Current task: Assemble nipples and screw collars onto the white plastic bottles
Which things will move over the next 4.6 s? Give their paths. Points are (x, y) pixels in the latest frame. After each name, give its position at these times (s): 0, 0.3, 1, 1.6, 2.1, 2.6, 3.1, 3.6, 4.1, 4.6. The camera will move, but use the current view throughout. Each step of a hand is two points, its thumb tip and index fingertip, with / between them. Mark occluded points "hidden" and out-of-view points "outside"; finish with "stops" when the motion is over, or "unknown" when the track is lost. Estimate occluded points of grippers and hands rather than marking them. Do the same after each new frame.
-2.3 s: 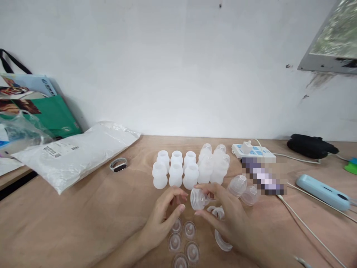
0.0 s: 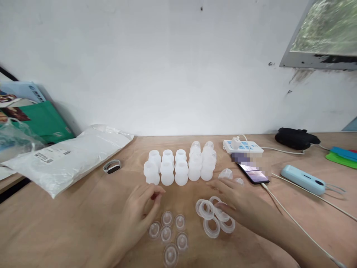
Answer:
white plastic bottle: (195, 169) (194, 169) (181, 207) (174, 211) (174, 216) (164, 205) (170, 210) (177, 214) (176, 211) (174, 204)
translucent screw collar: hidden hidden (198, 193) (195, 204) (196, 208) (184, 194) (191, 201) (199, 209) (198, 206) (196, 201)
clear silicone nipple: hidden hidden (206, 190) (205, 201) (207, 204) (192, 188) (200, 197) (208, 209) (206, 206) (204, 201)
clear dome bottle cap: hidden hidden (207, 190) (206, 200) (210, 204) (253, 166) (236, 180) hidden hidden hidden
left hand: (158, 195)/(164, 197) (162, 196)/(169, 198) (181, 228)/(177, 191) (175, 217)/(176, 198) (172, 216)/(173, 204) (164, 208)/(165, 192) (171, 218)/(172, 197) (177, 226)/(179, 203) (177, 219)/(179, 200) (173, 211)/(174, 196)
right hand: (221, 198)/(208, 190) (198, 159)/(192, 148) (201, 195)/(200, 185) (199, 199)/(202, 201) (202, 207)/(203, 199) (243, 160)/(253, 162) (213, 196)/(207, 184) (194, 217)/(191, 204) (198, 211)/(194, 197) (195, 221)/(191, 190)

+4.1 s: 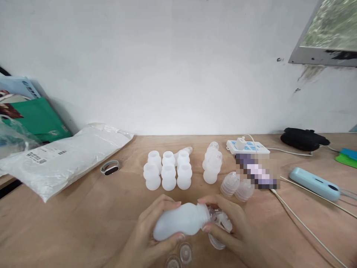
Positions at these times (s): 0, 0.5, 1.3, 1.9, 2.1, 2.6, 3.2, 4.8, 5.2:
white plastic bottle: (180, 221) (177, 213) (179, 211) (198, 174) stops
translucent screw collar: (204, 216) (202, 210) (209, 227) (209, 179) (207, 174) (203, 202) (184, 234) (220, 207) (222, 212)
clear silicone nipple: (214, 216) (211, 210) (220, 227) (216, 214) (215, 211) (212, 203) (190, 236) (164, 211) (164, 211)
left hand: (181, 231)/(182, 209) (176, 220)/(177, 203) (175, 223)/(175, 196) (168, 212)/(173, 194) (168, 211)/(174, 194) (174, 217)/(180, 203) (184, 224)/(188, 236) (158, 201)/(162, 207) (158, 203)/(163, 204)
right hand: (205, 221)/(200, 204) (201, 234)/(196, 197) (204, 237)/(199, 219) (201, 182)/(204, 181) (200, 176)/(200, 170) (200, 209)/(199, 198) (192, 240)/(184, 241) (227, 211)/(219, 210) (221, 198)/(217, 196)

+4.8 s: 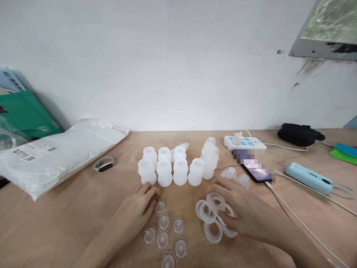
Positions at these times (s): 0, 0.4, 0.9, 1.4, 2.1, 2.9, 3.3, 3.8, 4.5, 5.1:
white plastic bottle: (176, 150) (176, 150) (176, 150) (176, 144) (175, 215) (158, 196) (159, 197) (171, 208) (174, 219) (171, 212)
translucent screw collar: hidden hidden hidden (184, 138) (200, 202) (181, 183) (182, 184) (196, 198) (201, 213) (199, 207)
clear silicone nipple: hidden hidden hidden hidden (210, 198) (189, 178) (191, 179) (205, 194) (210, 212) (209, 208)
clear dome bottle cap: (185, 146) (185, 146) (185, 146) (186, 134) (211, 198) (256, 171) (237, 198) (235, 198) (231, 198) (231, 198)
left hand: (153, 198)/(158, 203) (153, 199)/(159, 200) (152, 201)/(159, 201) (151, 198)/(157, 200) (170, 228)/(169, 202) (151, 195)/(155, 192) (153, 198)/(155, 194) (169, 222)/(167, 199) (169, 228)/(169, 206) (167, 222)/(168, 204)
right hand: (222, 206)/(215, 206) (216, 194)/(212, 192) (175, 125)/(177, 122) (178, 114)/(180, 108) (200, 205)/(201, 200) (243, 171)/(252, 176) (246, 198)/(240, 193) (211, 198)/(207, 190) (197, 212)/(192, 200) (197, 222)/(194, 187)

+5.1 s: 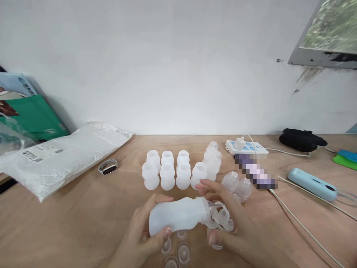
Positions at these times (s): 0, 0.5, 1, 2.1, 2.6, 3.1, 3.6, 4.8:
white plastic bottle: (176, 215) (168, 198) (180, 209) (198, 184) (198, 177) stops
translucent screw collar: (203, 211) (206, 224) (202, 232) (209, 183) (206, 179) (204, 190) (186, 229) (178, 235)
clear silicone nipple: (213, 211) (217, 223) (214, 231) hidden hidden hidden (196, 228) (183, 231)
left hand: (171, 225)/(172, 207) (162, 207)/(164, 195) (181, 231)/(175, 204) (175, 224)/(176, 195) (174, 224)/(178, 198) (173, 221)/(180, 204) (188, 234)/(195, 241) (184, 231)/(190, 241)
right hand: (201, 226)/(197, 191) (203, 239)/(200, 194) (199, 253)/(196, 202) (203, 185)/(206, 183) (201, 180)/(202, 177) (197, 198)/(199, 187) (193, 249)/(190, 226) (188, 241)/(181, 245)

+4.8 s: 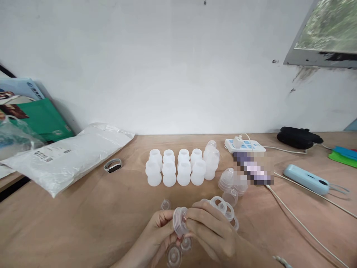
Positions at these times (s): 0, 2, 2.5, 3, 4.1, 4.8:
white plastic bottle: (210, 168) (210, 168) (210, 168) (210, 168) (224, 166) (188, 245)
translucent screw collar: (180, 222) (233, 207) (233, 248) (233, 235) (235, 238) (235, 238)
translucent screw collar with nipple: hidden hidden hidden hidden (244, 156) (204, 231)
clear silicone nipple: (185, 220) (135, 241) (138, 237) hidden (159, 229) hidden
clear dome bottle cap: (214, 155) (214, 155) (214, 155) (214, 155) (257, 154) (249, 178)
left hand: (185, 218)/(190, 228) (133, 224)/(139, 220) (134, 240)/(135, 235) unknown
right hand: (189, 226)/(183, 230) (230, 211)/(224, 198) (233, 249)/(233, 246) (228, 243)/(233, 230) (242, 160)/(247, 149) (239, 174)/(244, 179)

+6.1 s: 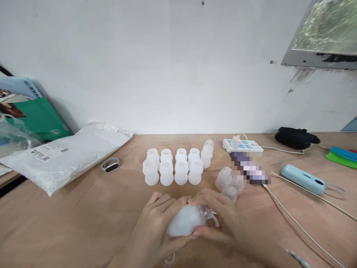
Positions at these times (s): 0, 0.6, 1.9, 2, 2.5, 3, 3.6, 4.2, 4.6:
white plastic bottle: (182, 222) (179, 209) (175, 201) (175, 202) (178, 205) (221, 159) (209, 167) (210, 170) (210, 170)
translucent screw collar with nipple: (201, 215) (195, 206) (202, 203) (197, 213) (202, 211) (254, 166) (220, 162) (216, 186) (195, 215)
left hand: (197, 228)/(192, 204) (184, 208)/(182, 196) (181, 201)/(178, 186) (179, 200)/(178, 186) (185, 205)/(181, 188) (186, 217)/(177, 184) (182, 214)/(179, 190) (175, 210)/(183, 199) (194, 225)/(196, 228)
right hand: (191, 229)/(189, 211) (190, 227)/(187, 197) (198, 213)/(192, 195) (195, 222)/(187, 205) (195, 213)/(194, 213) (238, 165)/(240, 169) (216, 161)/(218, 166) (209, 189)/(211, 182) (195, 221)/(191, 204)

